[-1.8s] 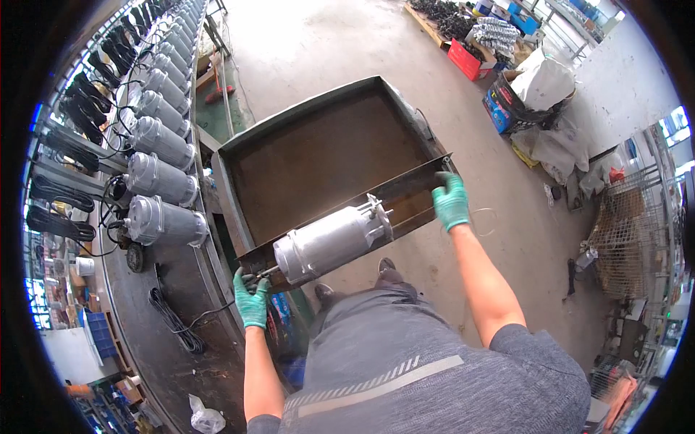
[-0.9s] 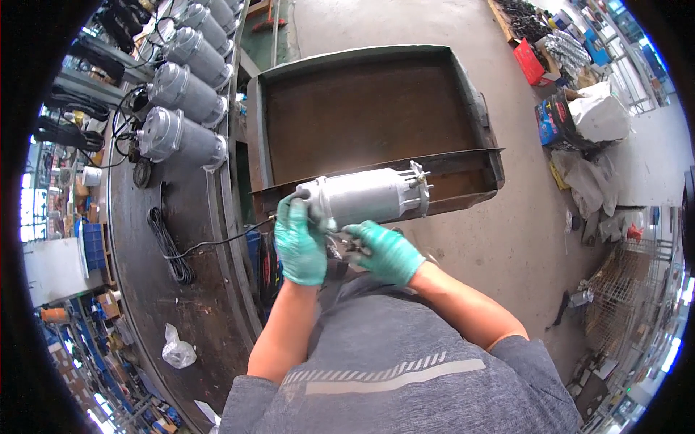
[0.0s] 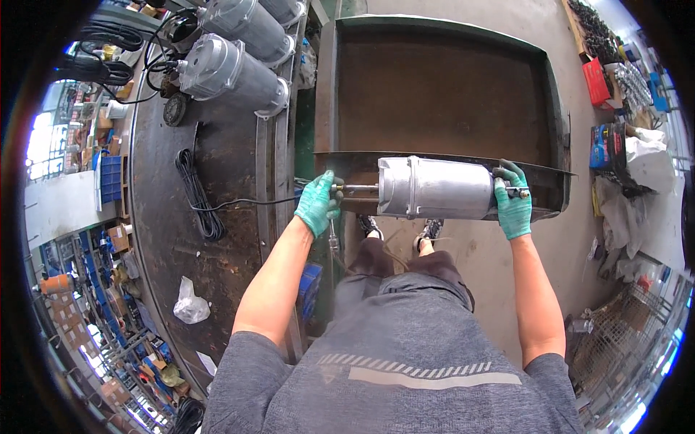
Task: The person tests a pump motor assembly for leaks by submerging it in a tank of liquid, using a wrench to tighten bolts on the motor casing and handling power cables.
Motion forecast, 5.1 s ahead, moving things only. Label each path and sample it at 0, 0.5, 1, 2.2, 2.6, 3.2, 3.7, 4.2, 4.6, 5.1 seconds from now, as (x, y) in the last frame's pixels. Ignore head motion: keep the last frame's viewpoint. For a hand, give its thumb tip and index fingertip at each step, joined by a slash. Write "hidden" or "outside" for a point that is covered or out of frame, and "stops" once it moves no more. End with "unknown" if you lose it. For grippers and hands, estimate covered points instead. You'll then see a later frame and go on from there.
silver cylindrical pump motor: (439, 188) (438, 187) (438, 188) (486, 210) (468, 194) (462, 195) (463, 194) (456, 189) (458, 192) (439, 192)
metal air nozzle with hose: (332, 214) (333, 215) (333, 216) (534, 246) (592, 240) (538, 210) (542, 207) (571, 198) (565, 200) (564, 200)
left hand: (329, 172)/(337, 181) (334, 172)/(340, 183) (336, 172)/(341, 184) (560, 228)/(554, 218) (457, 210)/(457, 156) (456, 221)/(456, 163) (455, 222)/(457, 164) (451, 219)/(456, 162) (460, 218)/(464, 164) (313, 184)/(299, 181)
right hand: (498, 182)/(496, 173) (502, 184)/(495, 173) (502, 185)/(495, 174) (527, 258)/(525, 248) (587, 234)/(596, 205) (512, 193)/(515, 181) (510, 196)/(513, 181) (573, 199)/(573, 194) (566, 177)/(570, 178) (513, 207)/(502, 187)

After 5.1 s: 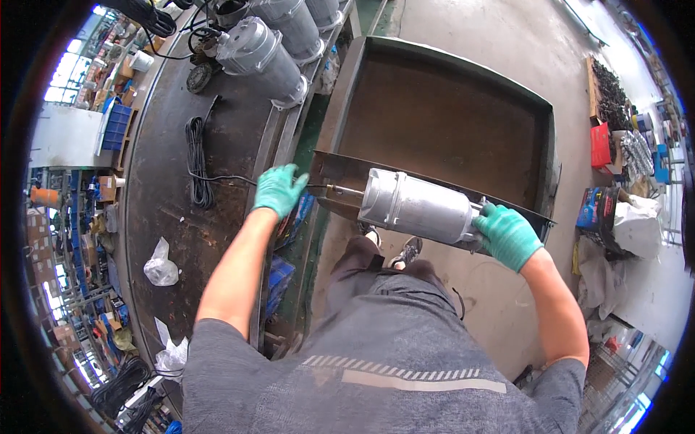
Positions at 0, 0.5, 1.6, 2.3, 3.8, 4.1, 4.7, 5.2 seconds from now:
silver cylindrical pump motor: (419, 208) (422, 183) (439, 135) (445, 138) (422, 214) stops
bundled black power cable: (199, 163) (201, 144) (270, 139) (272, 140) (270, 148) (265, 143) stops
left hand: (307, 179)/(295, 173) (267, 152)/(253, 154) (370, 134)/(358, 142) (353, 118)/(344, 124) (262, 213)/(261, 205) (287, 214)/(285, 209) (337, 214)/(322, 194) (348, 208)/(348, 208)
right hand: (486, 238)/(479, 218) (517, 206)/(506, 203) (481, 154)/(479, 147) (517, 160)/(511, 156) (490, 228)/(482, 222) (486, 224)/(478, 219) (479, 228)/(484, 216) (484, 222)/(484, 219)

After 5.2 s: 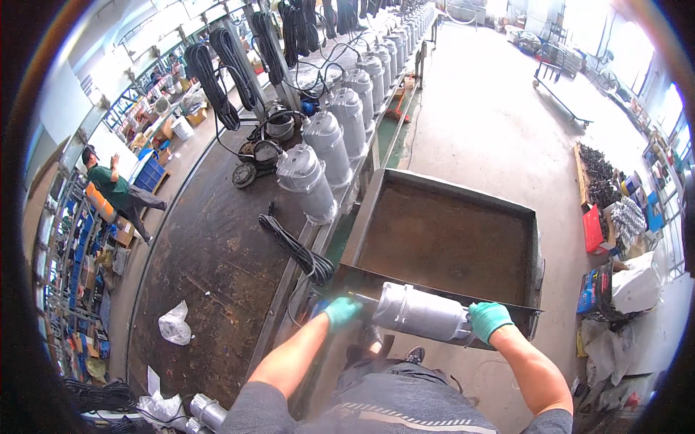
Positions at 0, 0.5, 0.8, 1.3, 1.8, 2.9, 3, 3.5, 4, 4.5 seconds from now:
silver cylindrical pump motor: (421, 312) (420, 300) (445, 308) (444, 311) (461, 314) (463, 316) (464, 316) (463, 317) (457, 318) (406, 304)
left hand: (362, 312)/(361, 312) (384, 295)/(384, 298) (427, 305)/(426, 307) (428, 316)/(435, 300) (422, 305)/(414, 281) (437, 313)/(442, 299) (436, 315)/(448, 301) (444, 311)/(438, 296) (426, 308)/(428, 294) (383, 300)/(376, 291)
right hand: (475, 318)/(475, 317) (461, 318)/(461, 314) (461, 322)/(464, 319) (461, 323)/(466, 316) (534, 336)/(535, 333) (518, 352)/(518, 348) (514, 355)/(514, 351) (497, 374)/(499, 370) (535, 353)/(534, 351) (512, 323)/(509, 322)

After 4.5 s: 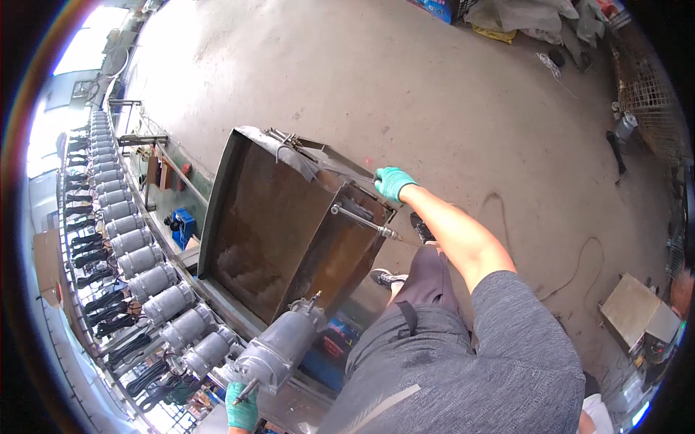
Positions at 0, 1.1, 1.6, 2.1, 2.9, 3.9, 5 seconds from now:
silver cylindrical pump motor: (278, 349) (262, 368) (268, 361) (261, 374) (260, 369) (261, 372) (270, 347)
large steel combination wrench: (353, 166) (355, 298) (299, 379) (299, 385) (239, 356) (298, 392) (274, 405)
left hand: (256, 389)/(252, 386) (263, 385)/(246, 380) (289, 378)/(241, 349) (236, 375)/(241, 357) (240, 369)/(244, 357) (238, 375)/(247, 356) (252, 353)/(262, 332)
right hand: (376, 182)/(377, 180) (366, 327)/(392, 316) (305, 399)/(327, 396) (303, 403)/(321, 401) (226, 369)/(223, 371) (298, 407)/(323, 409) (265, 415)/(270, 416)

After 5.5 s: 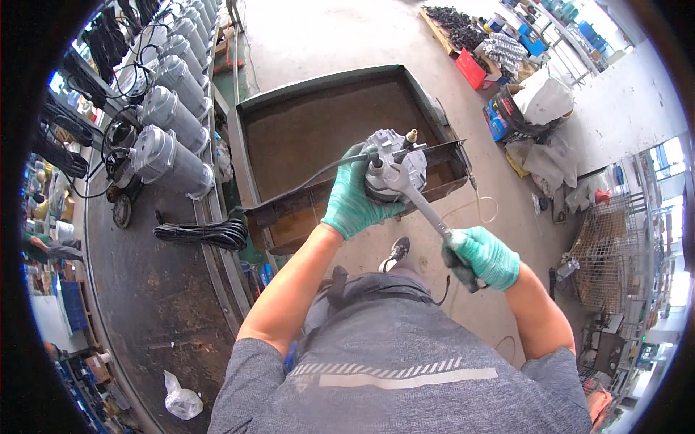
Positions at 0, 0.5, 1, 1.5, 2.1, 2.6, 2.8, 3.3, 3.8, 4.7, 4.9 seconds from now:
large steel combination wrench: (432, 219) (431, 177) (386, 221) (386, 243) (442, 197) (434, 196) (427, 202) (382, 213) (437, 209) (422, 200) (407, 210)
left hand: (400, 195)/(381, 147) (411, 200)/(382, 150) (389, 171)/(387, 148) (369, 160)/(394, 154) (416, 204)/(371, 149) (399, 183)/(382, 154) (368, 156)/(390, 154) (379, 153)/(393, 151) (369, 152)/(399, 152) (364, 148)/(395, 148) (369, 140)/(404, 143)
right hand: (448, 230)/(452, 264) (445, 185)/(465, 205) (385, 228)/(375, 261) (382, 255)/(368, 281) (458, 202)/(467, 227) (446, 200)/(457, 226) (431, 206)/(449, 231) (379, 226)/(365, 248) (449, 213)/(448, 245) (435, 213)/(439, 238) (410, 226)/(411, 256)

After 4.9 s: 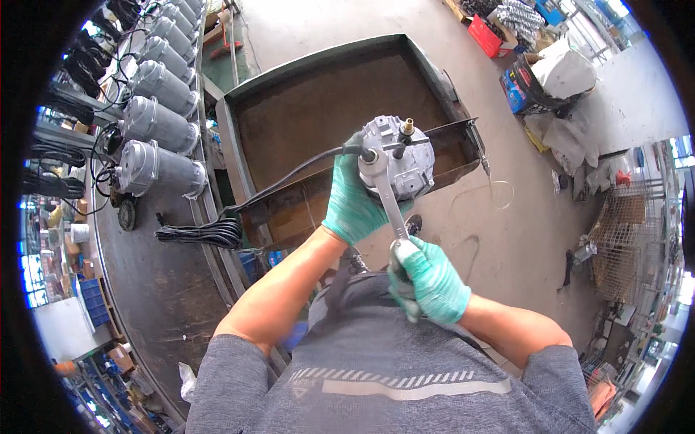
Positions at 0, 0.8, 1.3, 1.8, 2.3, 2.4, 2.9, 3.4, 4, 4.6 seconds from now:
silver cylindrical pump motor: (395, 158) (392, 165) (387, 176) (341, 194) (347, 203) (351, 206) (394, 181) (406, 160) (402, 159) (399, 162)
metal air nozzle with hose: (480, 146) (480, 146) (480, 146) (480, 146) (480, 146) (480, 146) (478, 146) (498, 107) (404, 106) (399, 105)
large steel combination wrench: (395, 219) (428, 251) (504, 145) (445, 126) (432, 130) (434, 129) hidden hidden hidden hidden
left hand: (350, 135)/(396, 134) (404, 210)/(355, 138) (355, 162)/(318, 136) (317, 192)/(278, 154) (319, 207)/(284, 167) (315, 196)/(278, 169) (367, 164)/(322, 142) (388, 153)/(374, 126) (398, 151)/(393, 122) (399, 155)/(394, 132)
right hand: (397, 241)/(398, 273) (455, 271)/(437, 287) (507, 152)/(505, 155) (453, 134)/(451, 134) (441, 141)/(438, 139) (444, 148)/(440, 146) (466, 159)/(469, 163) (483, 122)/(477, 104) (415, 136)/(423, 120) (407, 142)/(423, 128)

